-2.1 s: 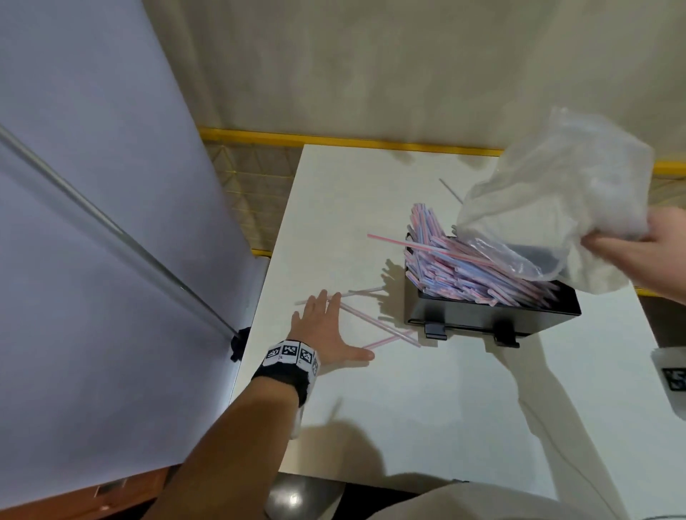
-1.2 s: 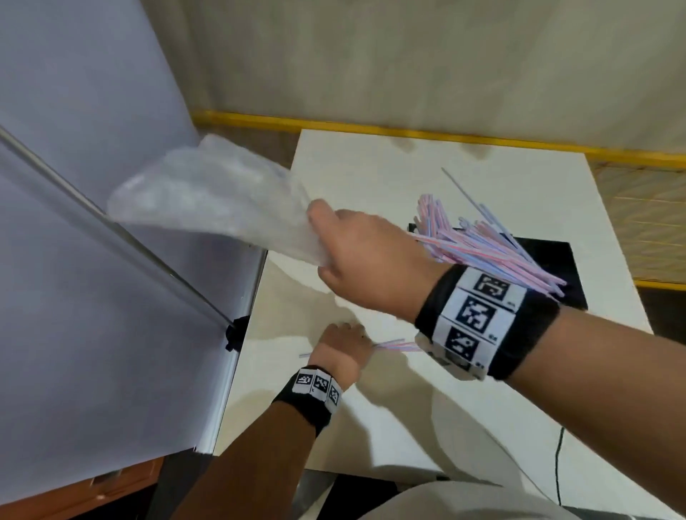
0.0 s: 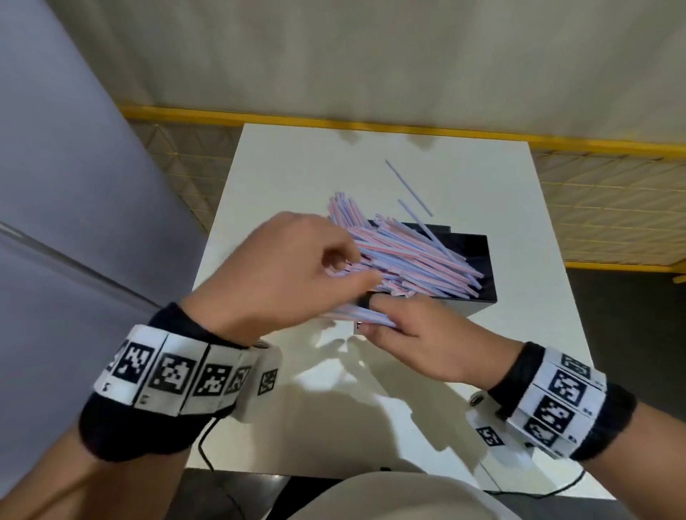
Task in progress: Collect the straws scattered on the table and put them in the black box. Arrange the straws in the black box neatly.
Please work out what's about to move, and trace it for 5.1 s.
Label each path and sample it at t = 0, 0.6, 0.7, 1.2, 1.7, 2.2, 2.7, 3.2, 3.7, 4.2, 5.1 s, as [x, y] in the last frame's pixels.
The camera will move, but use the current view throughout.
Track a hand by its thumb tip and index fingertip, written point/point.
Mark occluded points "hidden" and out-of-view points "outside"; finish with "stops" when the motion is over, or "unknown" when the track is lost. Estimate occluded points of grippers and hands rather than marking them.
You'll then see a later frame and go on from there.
small bunch of pink and blue straws: [360, 314] [432, 217] [427, 223] [418, 226] hidden hidden hidden hidden hidden hidden hidden
single striped straw: [408, 188] [408, 188] [408, 188] [408, 188] [408, 188] [408, 188] [422, 196] [510, 142] hidden hidden hidden
left hand: [371, 271]/[352, 271] [336, 216]/[340, 227] [349, 221]/[353, 233] [371, 218]/[349, 205] [355, 223]/[330, 202] [328, 245]/[290, 223] [323, 252]/[305, 233] [298, 202]/[309, 199] [336, 210]/[316, 199] [359, 207]/[329, 192] [372, 224]/[370, 226]
right hand: [364, 325]/[374, 334] [437, 249]/[447, 259] [438, 257]/[448, 262] [432, 279]/[427, 258] [451, 276]/[442, 249] [456, 213]/[445, 209] [446, 214]/[455, 218] [514, 199]/[509, 195] [459, 286]/[452, 253] [410, 305]/[424, 246] [405, 285]/[416, 254]

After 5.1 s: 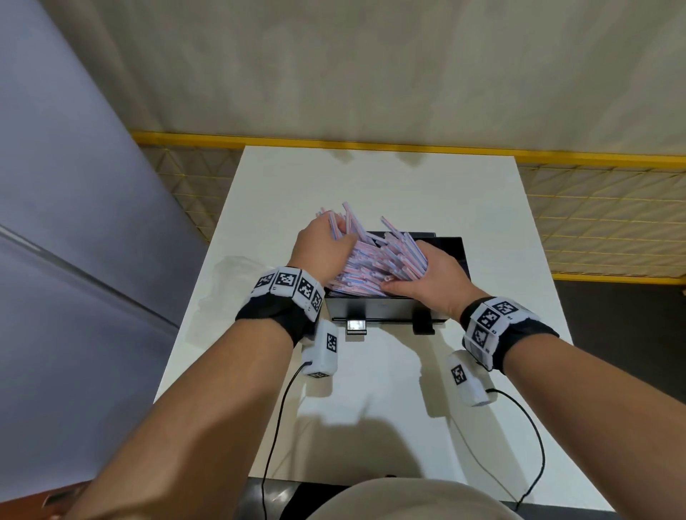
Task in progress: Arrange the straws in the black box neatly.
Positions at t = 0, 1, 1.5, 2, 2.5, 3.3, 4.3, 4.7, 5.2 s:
large bundle of pink and blue straws: [375, 262] [371, 267] [372, 268] [378, 270] [377, 272] [386, 273] [384, 281] [384, 283] [393, 275]
left hand: [351, 233]/[349, 235] [319, 203]/[316, 242] [339, 212]/[321, 210] [370, 221]/[354, 237] [366, 228]/[359, 243] [377, 235]/[367, 248] [324, 228]/[316, 243] [360, 239]/[355, 239] [353, 233]/[357, 251]
right hand: [382, 289]/[395, 261] [402, 295]/[413, 267] [402, 296]/[407, 269] [399, 298]/[405, 270] [397, 298]/[400, 263] [408, 287]/[405, 259] [425, 290]/[417, 284] [404, 325]/[395, 270] [401, 290]/[407, 265]

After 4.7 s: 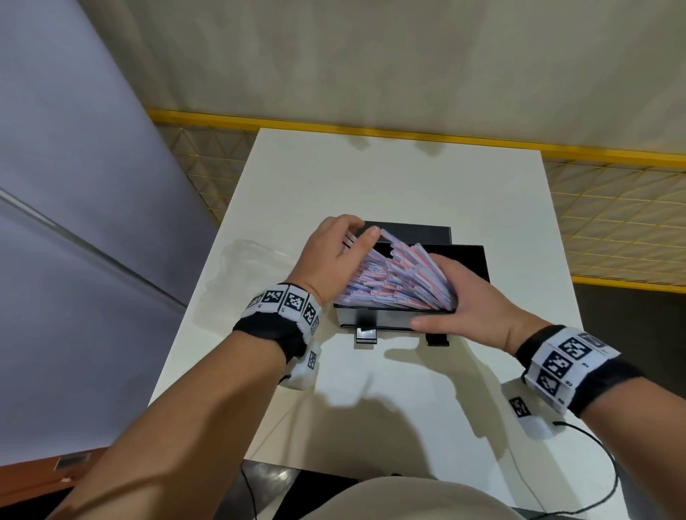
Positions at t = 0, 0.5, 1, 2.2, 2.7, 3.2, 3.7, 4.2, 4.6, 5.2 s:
large bundle of pink and blue straws: [394, 277] [404, 269] [420, 266] [389, 271] [391, 279] [386, 280] [389, 283] [397, 282] stops
left hand: [371, 230]/[366, 229] [365, 223]/[368, 242] [387, 234]/[371, 248] [369, 215]/[365, 237] [370, 221]/[357, 257] [367, 217]/[376, 253] [372, 242]/[371, 240] [399, 277]/[365, 225] [392, 272]/[360, 222] [377, 262]/[365, 232]
right hand: [412, 321]/[407, 264] [411, 285]/[419, 259] [427, 269]/[438, 242] [377, 301]/[400, 258] [401, 310]/[407, 269] [385, 320]/[391, 267] [391, 318]/[404, 263] [394, 320]/[410, 266] [385, 317]/[408, 283] [394, 319]/[394, 289]

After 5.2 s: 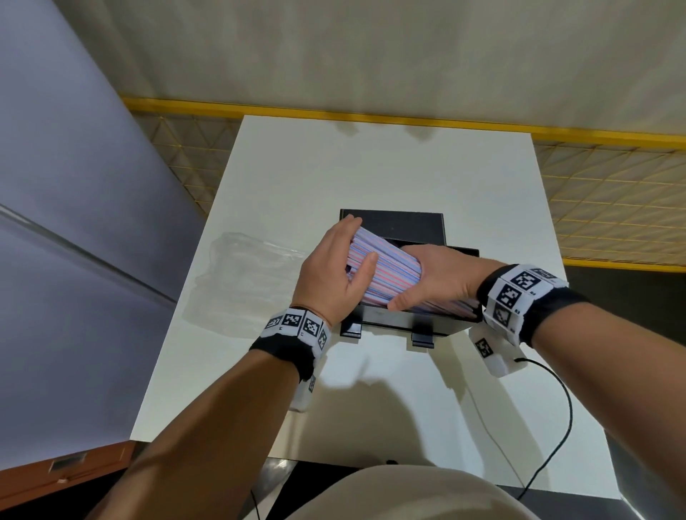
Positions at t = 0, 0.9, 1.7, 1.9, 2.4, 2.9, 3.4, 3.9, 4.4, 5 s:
large bundle of pink and blue straws: [390, 272] [399, 271] [402, 280] [398, 281] [388, 280] [395, 282] [388, 280] [386, 281] [382, 280] [407, 275]
left hand: [371, 252]/[357, 221] [388, 251]/[368, 205] [391, 263]/[378, 240] [375, 239]/[357, 225] [355, 217]/[356, 220] [366, 229]/[362, 241] [317, 240]/[344, 223] [322, 233]/[345, 224] [352, 221]/[357, 228] [398, 266]/[389, 242]
right hand: [389, 309]/[388, 279] [394, 306]/[407, 276] [411, 299]/[421, 279] [420, 290]/[423, 279] [421, 269]/[412, 274] [415, 240]/[404, 238] [390, 233]/[397, 238] [424, 177]/[426, 183] [415, 265]/[395, 260] [406, 336]/[411, 322]

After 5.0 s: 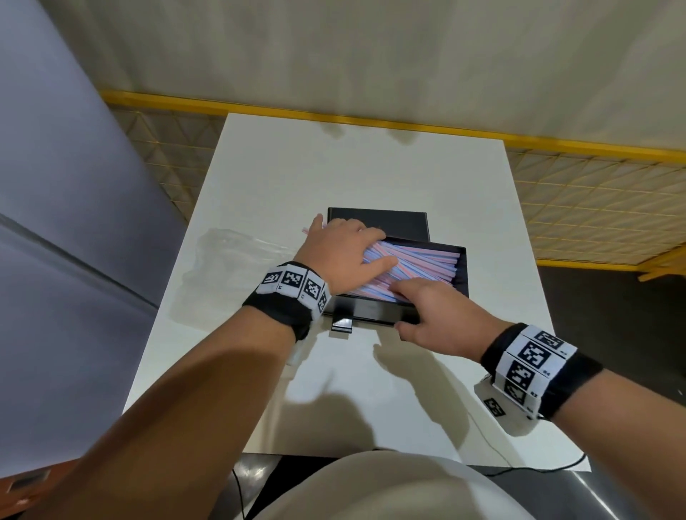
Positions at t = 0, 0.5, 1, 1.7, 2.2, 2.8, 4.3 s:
large bundle of pink and blue straws: [399, 268] [396, 269] [395, 268] [395, 272] [399, 265] [396, 261] [390, 254]
left hand: [392, 259]/[381, 237] [381, 247]/[367, 234] [369, 237]/[356, 244] [376, 312]/[386, 231] [376, 308]/[381, 237] [375, 304]/[374, 229] [383, 284]/[355, 221]
right hand: [400, 325]/[405, 312] [391, 324]/[391, 294] [398, 314]/[400, 293] [401, 310]/[402, 286] [389, 321]/[396, 298] [384, 322]/[387, 295] [412, 276]/[413, 254]

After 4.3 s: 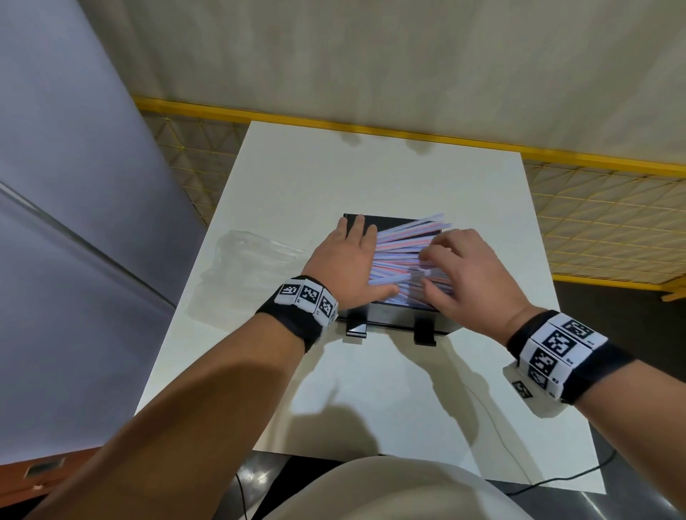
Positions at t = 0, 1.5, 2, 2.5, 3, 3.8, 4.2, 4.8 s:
large bundle of pink and blue straws: [403, 261] [396, 274] [387, 274] [384, 277] [385, 276] [400, 280] [401, 279] [393, 283]
left hand: [395, 289]/[370, 227] [355, 241]/[351, 229] [339, 247]/[346, 233] [331, 251]/[334, 249] [279, 199]/[279, 192] [388, 300]/[372, 289] [385, 291]/[372, 263] [383, 294]/[348, 277]
right hand: [425, 282]/[426, 261] [393, 316]/[412, 282] [407, 324]/[417, 283] [405, 324]/[414, 277] [397, 295]/[415, 261] [419, 279]/[425, 279] [407, 319]/[420, 293] [406, 326]/[406, 267]

